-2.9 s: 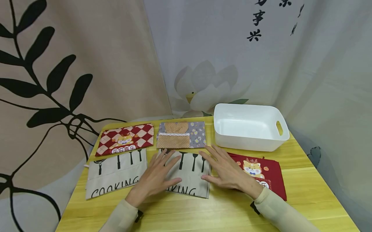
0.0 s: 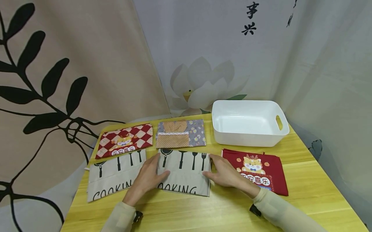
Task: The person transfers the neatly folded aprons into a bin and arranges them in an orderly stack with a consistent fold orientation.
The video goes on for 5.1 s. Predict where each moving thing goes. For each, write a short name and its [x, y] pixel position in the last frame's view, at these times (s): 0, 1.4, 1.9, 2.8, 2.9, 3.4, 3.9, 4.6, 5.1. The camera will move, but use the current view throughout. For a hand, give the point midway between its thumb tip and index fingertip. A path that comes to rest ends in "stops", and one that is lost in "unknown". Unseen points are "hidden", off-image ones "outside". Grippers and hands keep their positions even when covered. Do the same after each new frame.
folded white COOKING apron: [184, 171] [186, 171] [187, 170] [187, 169] [187, 169] [188, 168] [186, 164] [187, 159] [188, 155]
left hand: [160, 161] [159, 164] [160, 165] [160, 164] [160, 163] [159, 161] [157, 158] [156, 153] [157, 149]
right hand: [203, 163] [205, 160] [205, 161] [205, 160] [205, 160] [206, 157] [207, 154] [209, 149] [211, 145]

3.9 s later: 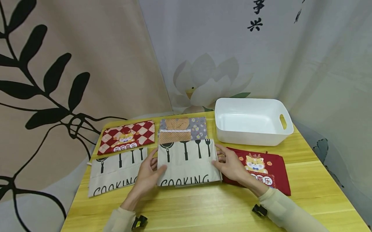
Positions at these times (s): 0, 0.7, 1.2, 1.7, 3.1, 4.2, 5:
folded white COOKING apron: [188, 162] [189, 157] [190, 154] [193, 150] [206, 141] [216, 135] [226, 131]
left hand: [159, 155] [158, 151] [159, 147] [162, 143] [175, 132] [186, 125] [195, 120]
right hand: [209, 152] [211, 147] [214, 144] [217, 140] [231, 133] [240, 129] [249, 125]

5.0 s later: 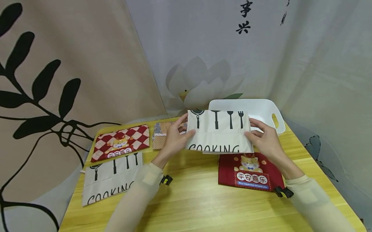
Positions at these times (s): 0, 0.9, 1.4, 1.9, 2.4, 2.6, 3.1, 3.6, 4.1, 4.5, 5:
folded white COOKING apron: [219, 131] [229, 126] [233, 123] [236, 121] [239, 118] [240, 117] [242, 116] [243, 114] [243, 114] [244, 115] [245, 117]
left hand: [189, 122] [199, 116] [202, 113] [206, 111] [209, 108] [210, 108] [212, 105] [214, 103] [214, 103] [214, 105] [216, 108]
right hand: [242, 125] [252, 120] [256, 118] [260, 116] [262, 112] [263, 112] [265, 110] stops

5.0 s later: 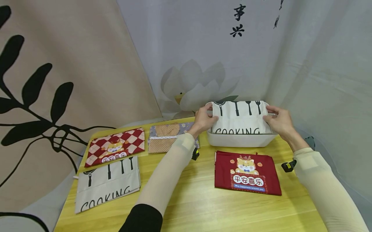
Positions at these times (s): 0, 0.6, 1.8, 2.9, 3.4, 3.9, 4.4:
folded white COOKING apron: [240, 119] [240, 120] [237, 126] stops
left hand: [212, 110] [212, 112] [211, 107] [194, 118] [180, 126] [170, 131] [161, 136]
right hand: [261, 111] [261, 113] [250, 110] [233, 117] [222, 120] [210, 123] [200, 126]

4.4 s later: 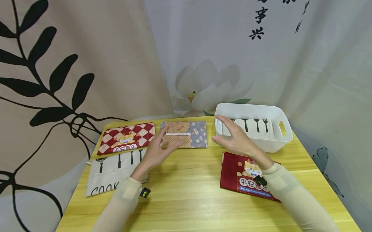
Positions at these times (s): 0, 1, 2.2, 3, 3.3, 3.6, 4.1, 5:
left hand: [171, 133] [153, 141] [140, 151] [133, 155] [129, 156] [125, 158] [114, 161] [99, 161]
right hand: [211, 126] [190, 135] [175, 144] [167, 150] [164, 153] [160, 156] [154, 159] [146, 159]

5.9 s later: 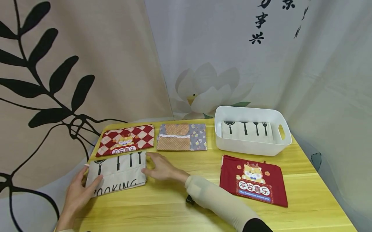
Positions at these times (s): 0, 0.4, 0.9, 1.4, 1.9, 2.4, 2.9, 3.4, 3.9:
folded white COOKING apron: [117, 174] [117, 174] [117, 174] [118, 174] [120, 175] [121, 176] [122, 176] [125, 171] [132, 166]
left hand: [89, 169] [90, 170] [91, 173] [93, 174] [96, 177] [93, 177] [92, 175] [95, 170] [103, 164]
right hand: [141, 160] [141, 159] [139, 160] [141, 160] [142, 159] [143, 160] [143, 159] [147, 156] [156, 152]

